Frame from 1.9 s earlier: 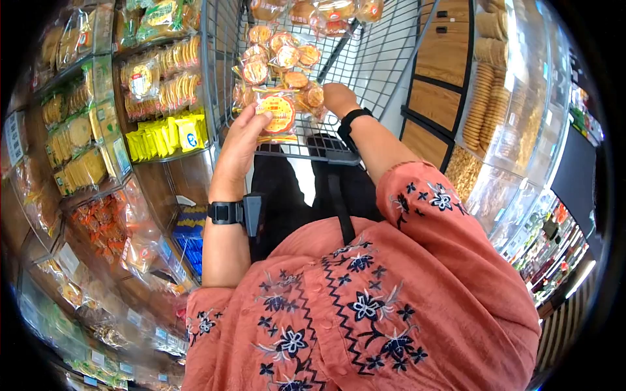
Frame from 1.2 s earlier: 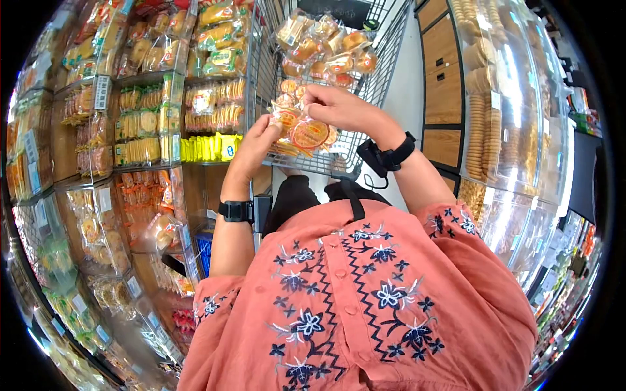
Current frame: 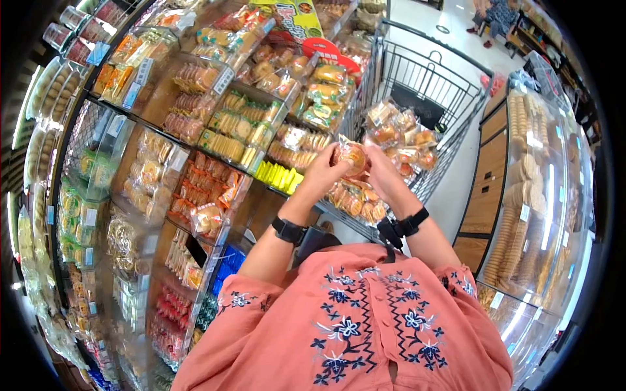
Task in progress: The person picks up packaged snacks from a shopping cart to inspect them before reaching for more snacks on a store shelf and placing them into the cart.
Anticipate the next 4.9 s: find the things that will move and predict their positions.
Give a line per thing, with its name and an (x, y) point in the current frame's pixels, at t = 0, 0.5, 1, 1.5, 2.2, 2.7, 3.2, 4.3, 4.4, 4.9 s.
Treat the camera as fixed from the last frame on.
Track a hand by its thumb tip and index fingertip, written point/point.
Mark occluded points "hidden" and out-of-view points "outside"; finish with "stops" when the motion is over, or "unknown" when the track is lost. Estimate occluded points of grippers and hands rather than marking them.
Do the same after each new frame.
small stack of wrapped round biscuits: (350, 156) (199, 71) (211, 72) (212, 74) hidden hidden hidden hidden hidden hidden
round biscuit packet with orange label: hidden hidden hidden hidden hidden (371, 177) (371, 177) (361, 186) (361, 183) (351, 179)
left hand: (348, 161)/(341, 148) (196, 66)/(185, 63) (208, 68)/(199, 62) (214, 72)/(208, 65) (213, 64)/(212, 59) (351, 191)/(349, 183) (353, 201)/(349, 197) (345, 205)/(342, 201) (345, 204)/(342, 200) (347, 198)/(341, 192)
right hand: (368, 143)/(356, 144) (371, 141)/(364, 146) (360, 143)/(355, 148) (366, 147)/(359, 153) (391, 149)/(380, 152) (389, 176)/(388, 177) (378, 178)/(378, 180) (365, 187)/(370, 186) (364, 183)/(370, 184) (356, 183)/(357, 184)

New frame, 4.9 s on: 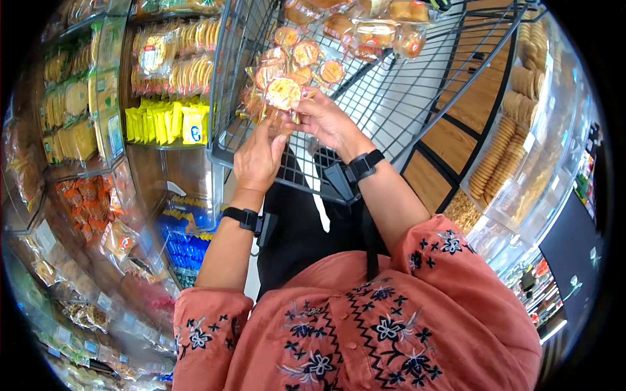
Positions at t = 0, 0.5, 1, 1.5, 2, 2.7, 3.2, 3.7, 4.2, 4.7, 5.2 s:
round biscuit packet with orange label: (283, 94) (269, 118) (273, 121) (273, 122) (274, 121) (267, 122) (261, 124) (273, 123) (273, 122) (268, 114) (276, 105)
round biscuit packet with orange label: (268, 76) (268, 76) (268, 76) (262, 81) (288, 76) (288, 122) (273, 122) (277, 123) (276, 122) (270, 115) hidden
round biscuit packet with orange label: (305, 53) (305, 53) (305, 53) (305, 53) (305, 53) (305, 53) (305, 53) (305, 53) (301, 61) (324, 67) (323, 110)
left hand: (284, 136)/(269, 122) (271, 128)/(252, 127) (273, 134)/(256, 126) (272, 134)/(256, 122) (268, 130)/(251, 113) (262, 130)/(251, 113) (278, 135)/(247, 114) (278, 138)/(250, 114) (278, 138)/(250, 113) (269, 129)/(241, 106) (277, 128)/(269, 98)
right hand: (295, 103)/(296, 99) (277, 131)/(270, 122) (274, 80)/(281, 73) (268, 82)/(273, 85) (298, 71)/(297, 70) (289, 101)/(285, 101) (270, 103)/(265, 99) (304, 61)/(317, 43) (299, 64)/(313, 51) (340, 74)/(337, 67) (355, 117)/(345, 110)

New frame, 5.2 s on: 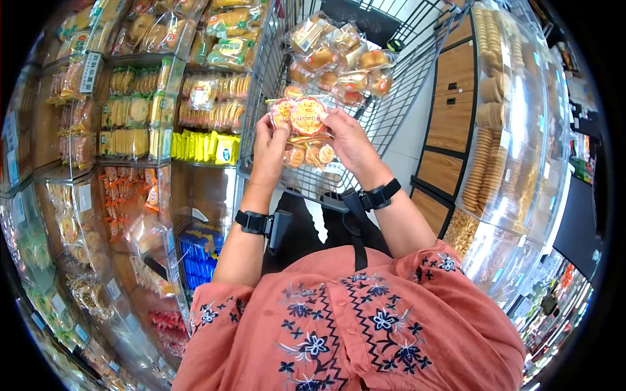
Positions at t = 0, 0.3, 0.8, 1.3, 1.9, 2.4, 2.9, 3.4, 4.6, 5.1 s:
round biscuit packet with orange label: (283, 114) (278, 120) (208, 103) (43, 129) (57, 116) (56, 114) (56, 119) hidden hidden hidden
left hand: (283, 124)/(279, 114) (289, 126)/(274, 117) (218, 124)/(192, 94) (45, 132)/(38, 138) (58, 115)/(44, 116) (60, 114)/(45, 117) (61, 118)/(56, 116) (206, 93)/(213, 92) (287, 153)/(285, 151) (307, 150)/(307, 127)
right hand: (324, 114)/(320, 114) (314, 122)/(309, 119) (265, 83)/(235, 97) (221, 88)/(213, 103) (225, 96)/(219, 109) (233, 104)/(228, 117) (247, 106)/(240, 119) (348, 83)/(334, 86) (315, 134)/(318, 139) (322, 135)/(324, 137)

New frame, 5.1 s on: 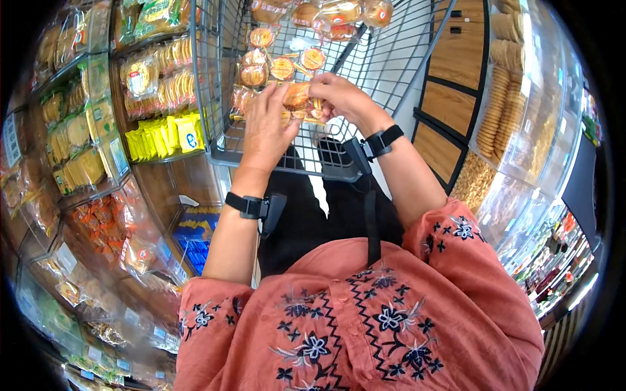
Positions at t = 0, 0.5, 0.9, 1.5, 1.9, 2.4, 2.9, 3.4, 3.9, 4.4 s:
round biscuit packet with orange label: (297, 97) (290, 98) (277, 95) (262, 94) (264, 90) (267, 98) (268, 99) (265, 106) (276, 107) (274, 107)
round biscuit packet with orange label: hidden hidden (319, 105) (277, 83) (263, 85) (266, 95) (267, 97) (264, 105) (276, 107) (273, 106)
round biscuit packet with orange label: hidden hidden hidden hidden (318, 104) (318, 111) (312, 110) (314, 79) (312, 90) (308, 93)
left hand: (292, 117)/(286, 87) (284, 98)/(290, 92) (266, 94)/(274, 90) (251, 81)/(254, 80) (256, 85)/(260, 80) (259, 92)/(264, 87) (255, 95)/(264, 88) (252, 104)/(260, 94) (260, 104)/(274, 95) (257, 104)/(273, 95)
right hand: (309, 91)/(312, 92) (318, 74)/(311, 84) (321, 85)/(323, 87) (291, 72)/(291, 75) (314, 77)/(316, 76) (317, 103)/(319, 93) (310, 112)/(317, 102) (328, 83)/(327, 79) (328, 96)/(325, 91) (323, 97)/(322, 93)

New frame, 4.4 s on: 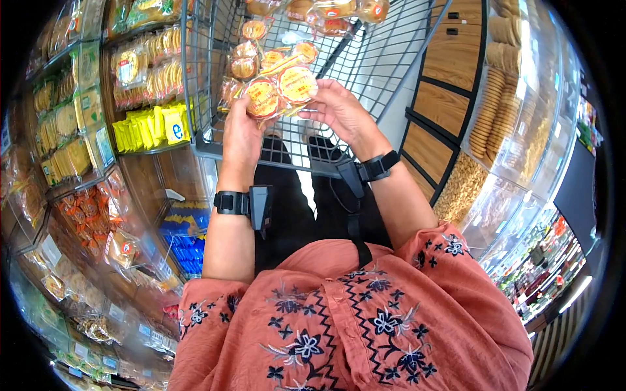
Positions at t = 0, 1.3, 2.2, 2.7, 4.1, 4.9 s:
round biscuit packet with orange label: (262, 98) (278, 112) (262, 120) (259, 116) (199, 130) hidden
round biscuit packet with orange label: (297, 84) (282, 114) (259, 113) (255, 110) hidden hidden
round biscuit packet with orange label: (305, 52) (305, 52) (305, 49) (300, 51) (185, 160) hidden
left hand: (244, 94)/(261, 86) (280, 100)/(276, 93) (260, 103)/(256, 99) (253, 98)/(253, 94) (195, 162)/(164, 127) unknown
right hand: (313, 89)/(312, 85) (285, 95)/(281, 88) (296, 57)/(321, 50) (302, 55)/(306, 60) (204, 107)/(173, 135) (183, 71)/(182, 82)

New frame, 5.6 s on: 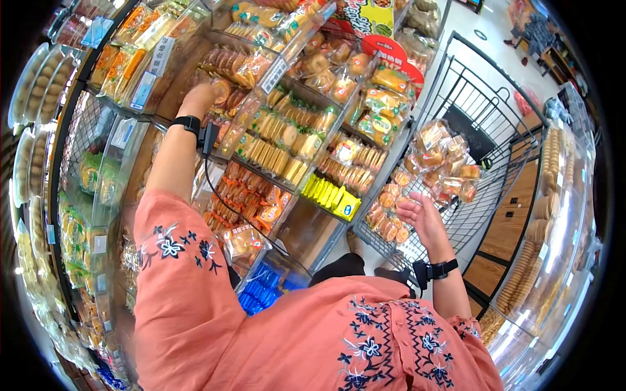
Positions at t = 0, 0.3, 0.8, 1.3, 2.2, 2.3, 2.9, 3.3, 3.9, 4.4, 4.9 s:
round biscuit packet with orange label: (218, 91) (218, 90) (219, 90) (239, 94) hidden hidden hidden hidden hidden hidden hidden
round biscuit packet with orange label: hidden hidden hidden hidden (391, 229) (390, 228) (394, 225) (409, 213) (400, 220) (395, 204) (394, 208)
left hand: (221, 92)/(208, 89) (222, 98)/(211, 102) (222, 97)/(209, 98) (251, 66)/(236, 47) (390, 227)/(388, 223) (389, 227)/(387, 223) (388, 223)/(387, 221) (393, 208)/(395, 210) (400, 211)/(396, 207) (393, 202)/(391, 202) (392, 206)/(389, 205)
right hand: (427, 194)/(410, 196) (425, 196)/(410, 198) (427, 204)/(413, 204) (450, 204)/(437, 205) (395, 230)/(395, 219) (394, 230)/(394, 220) (398, 230)/(399, 229) (419, 215)/(415, 215) (410, 216)/(405, 218) (412, 204)/(409, 204) (397, 227)/(393, 221)

